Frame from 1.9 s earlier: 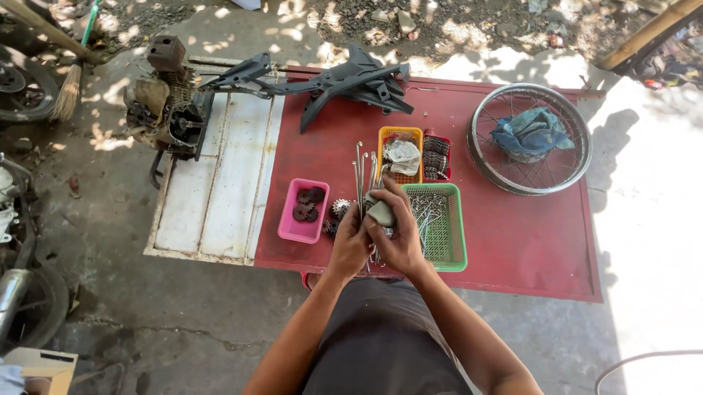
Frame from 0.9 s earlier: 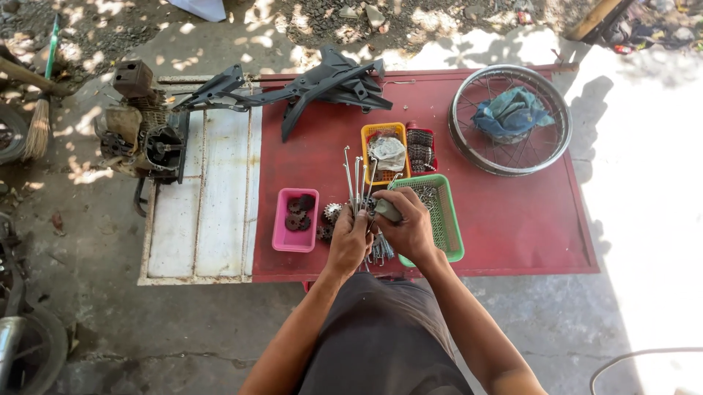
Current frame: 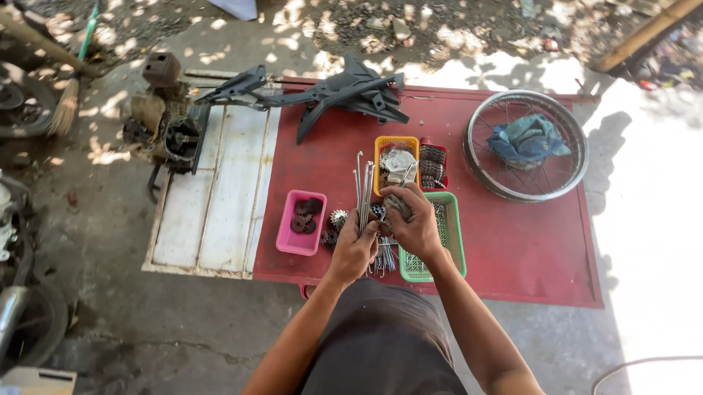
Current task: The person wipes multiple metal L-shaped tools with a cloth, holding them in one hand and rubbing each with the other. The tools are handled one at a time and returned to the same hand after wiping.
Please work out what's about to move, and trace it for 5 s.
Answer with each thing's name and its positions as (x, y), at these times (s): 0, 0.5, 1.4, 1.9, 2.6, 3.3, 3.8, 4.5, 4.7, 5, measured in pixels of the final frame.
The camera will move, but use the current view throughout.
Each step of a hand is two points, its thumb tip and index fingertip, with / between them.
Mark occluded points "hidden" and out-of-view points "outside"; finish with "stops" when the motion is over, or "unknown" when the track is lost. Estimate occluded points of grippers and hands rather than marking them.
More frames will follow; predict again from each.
gray-green wiping cloth: (398, 205) (371, 210) (429, 193) (392, 210) (380, 207) (405, 197) (377, 200) (367, 226) (397, 221) (412, 209)
bundle of L-shaped metal spokes: (364, 197) (343, 192) (390, 212) (361, 195) (352, 206) (370, 210) (346, 201) (351, 197) (372, 199) (383, 209)
single L-shaped metal spoke: (398, 191) (382, 188) (414, 215) (403, 187) (390, 195) (404, 210) (374, 205) (380, 193) (403, 186) (402, 202)
left hand: (373, 221)/(378, 223) (350, 220)/(349, 225) (400, 236)/(407, 234) (367, 219)/(373, 220) (355, 225)/(360, 233) (383, 231)/(389, 232) (357, 225)/(361, 223) (361, 220)/(367, 219) (379, 222)/(387, 214) (390, 231)/(396, 216)
right hand: (388, 204)/(379, 192) (363, 206)/(357, 194) (420, 187)/(419, 182) (399, 188)/(395, 178) (392, 191)/(390, 187) (426, 178)/(417, 174) (400, 183)/(381, 176) (366, 224)/(355, 200) (399, 209)/(380, 197) (409, 200)/(393, 189)

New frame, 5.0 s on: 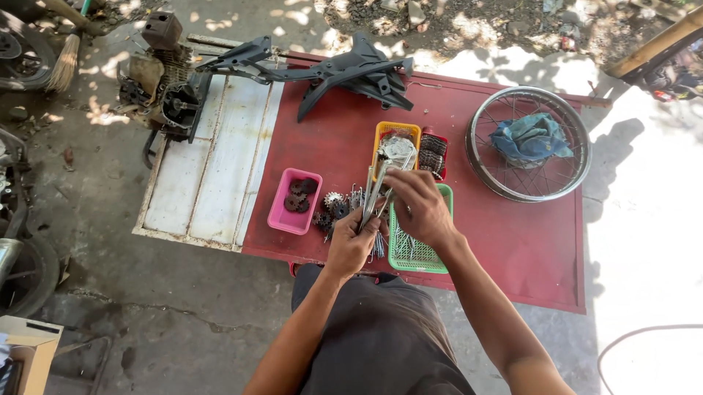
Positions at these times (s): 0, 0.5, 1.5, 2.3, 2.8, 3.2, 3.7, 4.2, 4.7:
gray-green wiping cloth: (400, 200) (369, 167) (388, 198) (364, 189) (364, 208) (416, 183) (408, 185) (379, 199) (389, 197)
bundle of L-shaped metal spokes: (372, 197) (340, 185) (360, 185) (348, 184) (346, 182) (364, 194) (363, 196) (337, 194) (350, 197)
single L-shaped metal spoke: (391, 192) (359, 189) (387, 178) (374, 176) (376, 179) (393, 194) (384, 201) (354, 206) (368, 206)
left hand: (377, 220)/(385, 206) (339, 208)/(352, 194) (365, 210)/(375, 194) (347, 209)/(359, 197) (344, 208)/(355, 196) (366, 220)/(379, 211) (360, 222)/(374, 210) (332, 222)/(344, 210) (350, 225)/(360, 211)
right hand: (398, 191)/(383, 178) (377, 180)/(359, 161) (390, 205)/(389, 180) (360, 196)/(361, 176) (354, 197)/(350, 183) (413, 179)/(406, 165) (403, 185)/(397, 169) (376, 199)/(372, 179) (386, 200)/(379, 184)

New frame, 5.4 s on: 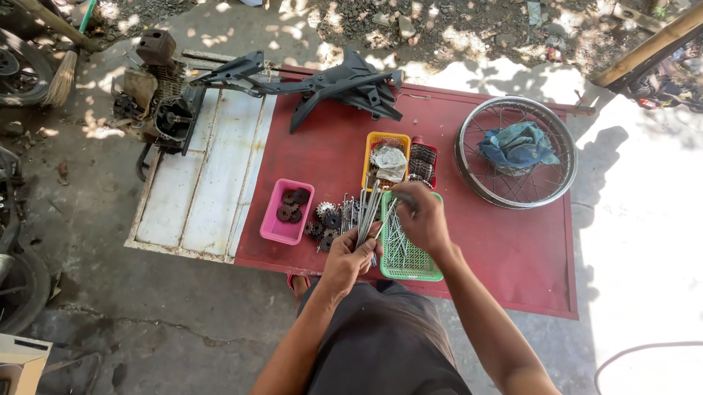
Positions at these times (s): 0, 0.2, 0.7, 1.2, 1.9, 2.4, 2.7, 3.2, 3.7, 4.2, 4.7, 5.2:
gray-green wiping cloth: (404, 200) (384, 224) (345, 218) (353, 222) (395, 216) (364, 202) (336, 215) (374, 216) (387, 214) (361, 205) (388, 201) (435, 198)
bundle of L-shaped metal spokes: (368, 216) (356, 205) (326, 195) (334, 200) (354, 215) (327, 191) (322, 188) (349, 192) (353, 198) (332, 187) (344, 196) (383, 212)
single L-shaped metal spoke: (389, 215) (386, 193) (357, 194) (369, 196) (380, 214) (349, 198) (358, 183) (383, 181) (387, 187) (366, 184) (365, 206) (408, 216)
left hand: (374, 242)/(381, 226) (358, 233)/(368, 220) (322, 223)/(335, 214) (336, 230)/(345, 214) (370, 242)/(370, 231) (332, 219)/(339, 209) (324, 215)/(332, 208) (355, 220)/(361, 211) (360, 222)/(368, 215) (331, 212)/(343, 207) (339, 221)/(352, 218) (384, 236)/(398, 233)
right hand: (403, 204)/(391, 190) (375, 222)/(363, 207) (346, 215)/(333, 196) (346, 226)/(336, 206) (390, 212)/(374, 201) (361, 197)/(350, 180) (337, 213)/(324, 197) (370, 213)/(354, 195) (383, 211)/(368, 195) (356, 206)/(344, 185) (386, 201)/(376, 183) (428, 202)/(419, 185)

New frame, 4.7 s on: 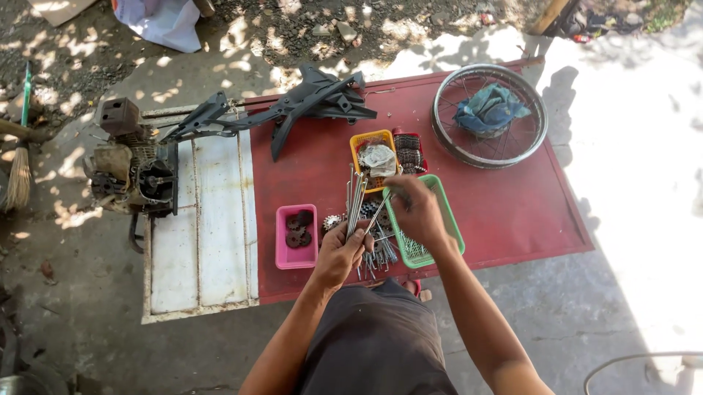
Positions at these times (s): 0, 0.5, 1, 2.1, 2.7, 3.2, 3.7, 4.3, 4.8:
gray-green wiping cloth: (401, 196) (442, 179) (437, 188) (442, 213) (440, 206) (419, 213) (399, 216) (421, 207) (416, 209)
bundle of L-shaped metal spokes: (356, 206) (397, 208) (398, 207) (378, 211) (391, 209) (333, 212) (340, 216) (378, 218) (369, 215)
single L-shaped metal spoke: (379, 208) (421, 204) (422, 193) (420, 219) hidden hidden hidden hidden hidden
single L-shaped metal spoke: hidden hidden hidden hidden (425, 199) (405, 210) (392, 205) (409, 183) (410, 188)
left hand: (360, 231)/(371, 224) (406, 230)/(418, 223) (414, 227)/(417, 218) (374, 230)/(389, 231) (398, 230)/(412, 228) (348, 221)/(367, 223) (365, 230)/(375, 228) (399, 224)/(403, 210) (385, 227)/(397, 229)
right hand: (398, 197)/(384, 183) (436, 184)/(424, 171) (434, 195)/(418, 182) (434, 213)/(430, 206) (428, 188)/(425, 194) (417, 190)/(412, 196) (399, 199)/(394, 202) (407, 209)/(400, 200) (402, 206)/(399, 203)

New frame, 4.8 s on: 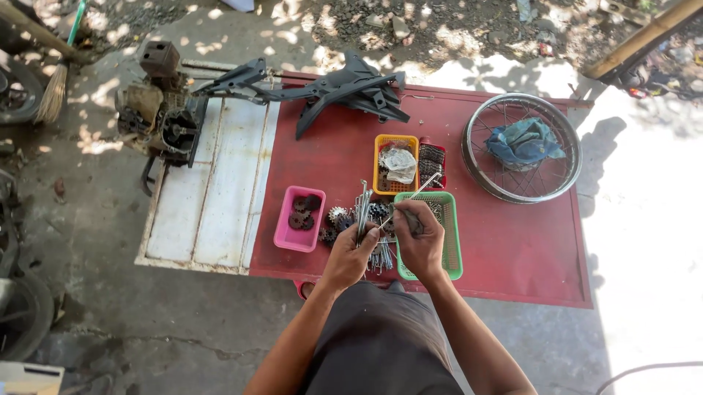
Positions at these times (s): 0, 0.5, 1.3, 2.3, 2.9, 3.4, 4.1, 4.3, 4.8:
gray-green wiping cloth: (410, 221) (360, 220) (444, 203) (363, 217) (407, 215) (415, 200) (411, 188) (412, 179) (439, 165)
bundle of L-shaped metal spokes: (362, 213) (339, 202) (394, 236) (331, 197) (371, 200) (355, 202) (324, 193) (336, 194) (356, 201)
single L-shaped metal spoke: (411, 199) (379, 190) (421, 219) (378, 191) (413, 185) (415, 187) (386, 194) (400, 184) (416, 186)
left hand: (375, 229)/(386, 234) (346, 211)/(343, 238) (403, 241)/(396, 271) (344, 214)/(331, 232) (385, 217)/(374, 237) (393, 218)/(391, 209) (361, 216)/(360, 210) (374, 216)/(373, 209) (392, 222)/(393, 213)
right hand: (397, 214)/(395, 210) (353, 215)/(346, 205) (432, 199)/(423, 192) (353, 212)/(347, 201) (395, 212)/(388, 205) (408, 196)/(402, 189) (402, 178)/(400, 169) (402, 174)/(400, 164) (437, 162)/(434, 153)

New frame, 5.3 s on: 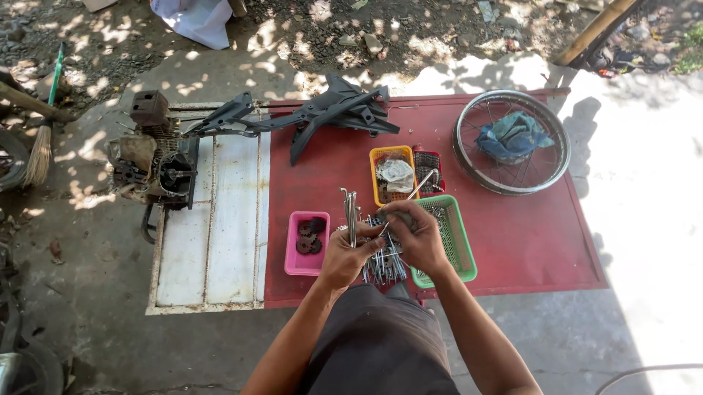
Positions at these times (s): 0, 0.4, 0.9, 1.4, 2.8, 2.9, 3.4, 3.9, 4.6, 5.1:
gray-green wiping cloth: (400, 221) (399, 225) (475, 192) (458, 205) (451, 201) (462, 203) (481, 208) (427, 237) (396, 251) (448, 227)
bundle of L-shaped metal spokes: (351, 219) (360, 222) (412, 227) (404, 235) (393, 231) (408, 229) (431, 236) (399, 232) (373, 226) (387, 231)
single L-shaped metal spoke: (408, 200) (404, 202) (452, 216) (445, 215) (429, 222) (445, 216) (468, 214) (436, 207) (421, 226) (423, 234)
left hand: (386, 239)/(385, 229) (386, 243)/(391, 237) (432, 245)/(438, 238) (429, 254)/(427, 245) (412, 256)/(410, 250) (428, 253)/(425, 247) (456, 255)/(450, 251) (414, 244)/(418, 248) (386, 260)/(388, 251) (393, 251)/(400, 252)
right hand: (389, 218)/(385, 209) (390, 221)/(384, 214) (464, 186)/(462, 182) (449, 200)/(444, 196) (443, 199)/(440, 191) (453, 199)/(450, 192) (469, 207)/(464, 201) (413, 238)/(408, 232) (389, 246)/(385, 238) (439, 220)/(436, 212)

